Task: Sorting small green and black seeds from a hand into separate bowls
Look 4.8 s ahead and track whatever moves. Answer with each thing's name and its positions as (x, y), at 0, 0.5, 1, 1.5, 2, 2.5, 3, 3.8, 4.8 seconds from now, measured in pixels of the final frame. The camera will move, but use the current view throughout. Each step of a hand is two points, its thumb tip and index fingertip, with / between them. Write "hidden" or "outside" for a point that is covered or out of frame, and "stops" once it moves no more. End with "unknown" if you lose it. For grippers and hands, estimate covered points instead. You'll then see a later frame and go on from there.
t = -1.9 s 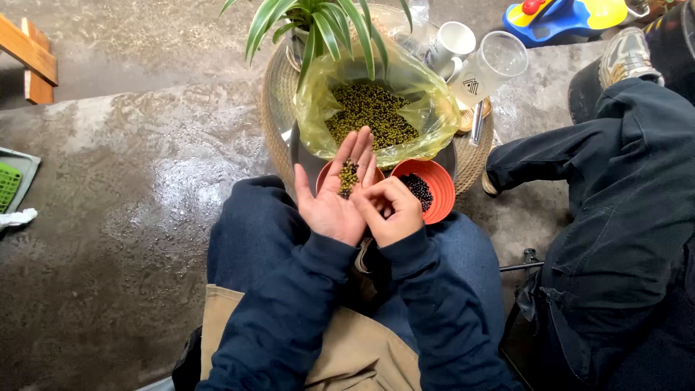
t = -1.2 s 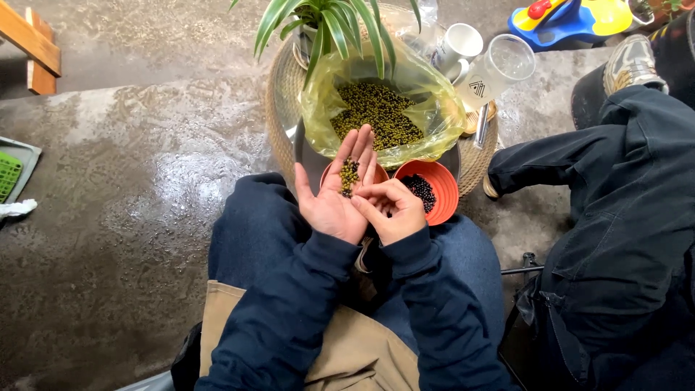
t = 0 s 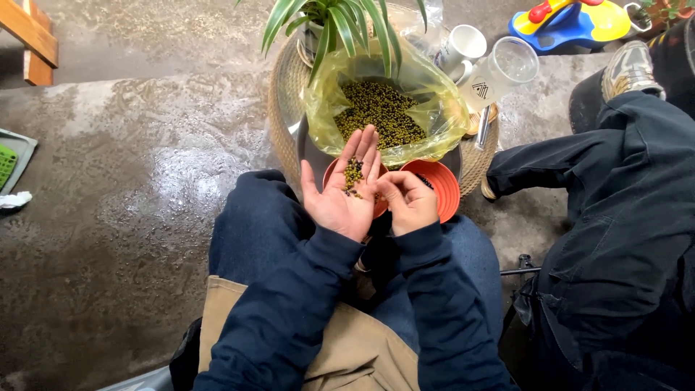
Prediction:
handful of mixed green and black seeds: (353, 176) (334, 167) (330, 166) (347, 171) (351, 172) (327, 162) stops
left hand: (299, 162)/(359, 130) (278, 158)/(334, 121) (273, 158)/(330, 120) (290, 162)/(353, 126) (296, 160)/(357, 128) (269, 155)/(327, 115) (274, 154)/(333, 117) (279, 148)/(333, 118) (281, 151)/(334, 121)
right hand: (381, 179)/(378, 180) (430, 180)/(426, 175) (445, 173)/(444, 164) (347, 198)/(355, 184) (370, 184)/(372, 183) (455, 170)/(453, 162) (436, 179)/(439, 170) (418, 183)/(418, 178) (421, 181)/(421, 173)

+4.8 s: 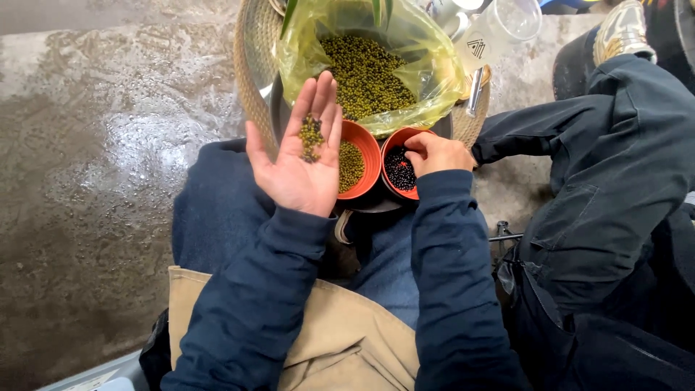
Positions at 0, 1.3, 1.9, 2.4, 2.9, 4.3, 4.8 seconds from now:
handful of mixed green and black seeds: (311, 137) (305, 138) (306, 140) (324, 141) (336, 144) (327, 138) (324, 135)
left hand: (249, 121)/(313, 83) (244, 123)/(307, 83) (244, 124)/(309, 85) (262, 124)/(330, 85) (269, 129)/(345, 87) (263, 129)/(332, 87) (258, 126)/(327, 84)
right hand: (408, 152)/(409, 143) (407, 150)/(407, 143) (401, 147)/(403, 145) (363, 155)/(365, 153) (342, 154)/(358, 159) (342, 165)/(355, 169) (348, 163)/(358, 165)

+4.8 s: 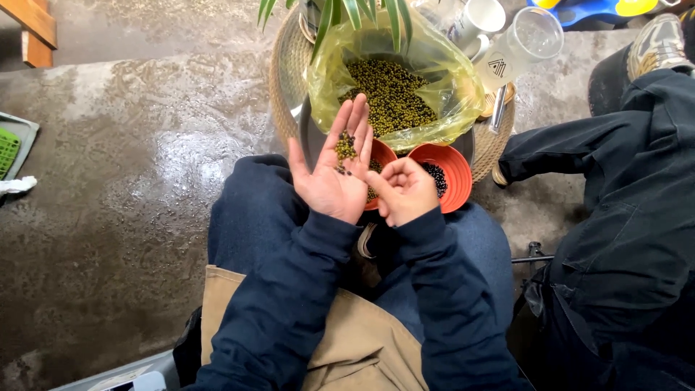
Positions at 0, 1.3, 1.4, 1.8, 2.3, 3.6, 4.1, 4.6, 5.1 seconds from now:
handful of mixed green and black seeds: (345, 148) (361, 154) (360, 154) (357, 151) (360, 155) (344, 148) (367, 158) stops
left hand: (287, 139)/(350, 101) (301, 144)/(369, 108) (303, 144)/(369, 108) (298, 142)/(363, 107) (302, 144)/(367, 110) (284, 141)/(346, 102) (310, 150)/(377, 116) stops
right hand: (368, 175)/(378, 177) (351, 180)/(357, 170) (355, 176)/(357, 172) (429, 163)/(430, 154) (364, 181)/(364, 173) (409, 165)/(405, 155) (359, 180)/(360, 172) (417, 161)/(414, 160) (357, 182)/(363, 173)

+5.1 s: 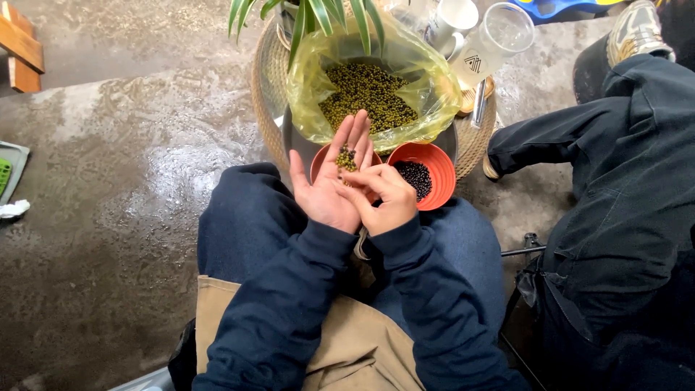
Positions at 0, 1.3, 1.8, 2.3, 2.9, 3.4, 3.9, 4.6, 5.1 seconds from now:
handful of mixed green and black seeds: (345, 160) (330, 154) (332, 155) (335, 156) (329, 153) (299, 145) (285, 129) (282, 131) (279, 130)
left hand: (287, 153)/(351, 115) (271, 150)/(329, 108) (274, 150)/(333, 110) (275, 151)/(337, 111) (270, 149)/(328, 109) (238, 148)/(290, 99) (232, 120)/(278, 89) (236, 122)/(276, 97) (233, 124)/(274, 97)
right hand: (340, 185)/(345, 175) (340, 183)/(345, 173) (369, 167)/(366, 166) (341, 186)/(346, 173) (437, 147)/(430, 152) (448, 146)/(444, 149) (448, 150)/(451, 144) (416, 177)/(415, 171) (418, 176)/(412, 167)

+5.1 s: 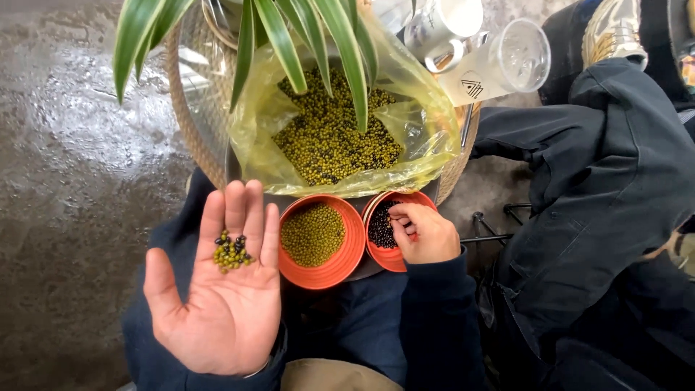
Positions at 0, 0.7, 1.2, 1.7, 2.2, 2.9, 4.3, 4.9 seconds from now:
left hand: (154, 255)/(219, 198) (190, 235)/(201, 195) (170, 253)/(220, 201) (159, 259)/(225, 204) (160, 256)/(225, 203) (159, 256)/(224, 204) (156, 257)/(224, 202) (151, 260)/(220, 204)
right hand: (397, 222)/(390, 212) (400, 220)/(392, 211) (424, 215)/(436, 206) (410, 250)/(420, 242) (405, 214)/(401, 210) (388, 230)/(386, 226) (389, 227)/(387, 222) (404, 226)/(403, 222)

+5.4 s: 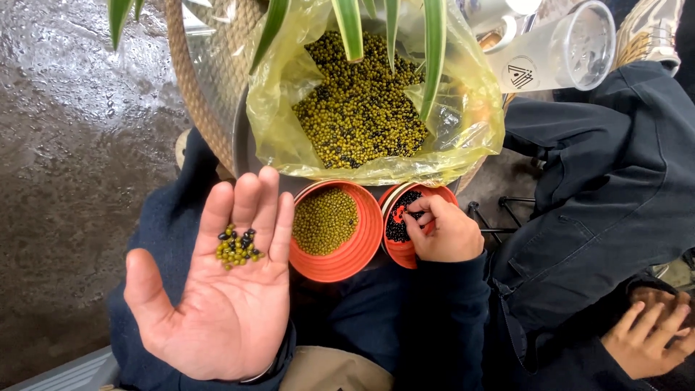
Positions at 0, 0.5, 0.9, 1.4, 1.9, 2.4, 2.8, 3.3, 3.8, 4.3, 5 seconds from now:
handful of mixed green and black seeds: (237, 248) (237, 248) (232, 246) (214, 246) (214, 244) (221, 243) (246, 254) (359, 289) (313, 288) (322, 274) (368, 296)
left hand: (136, 259)/(227, 192) (136, 261)/(225, 192) (135, 259)/(223, 191) (120, 255)/(207, 188) (132, 249)/(210, 187) (137, 249)/(215, 186) (153, 257)/(242, 196) (288, 298)/(368, 217) (208, 305)/(325, 223) (284, 253)/(341, 223) (377, 357)/(414, 272)
right hand: (407, 216)/(414, 212) (407, 220)/(408, 211) (375, 239)/(381, 229) (354, 221)/(348, 216) (354, 219)/(347, 218) (378, 231)/(389, 234) (426, 231)/(428, 223) (412, 277)/(412, 269) (331, 271)/(334, 256) (367, 243)/(364, 218) (382, 225)/(362, 189)

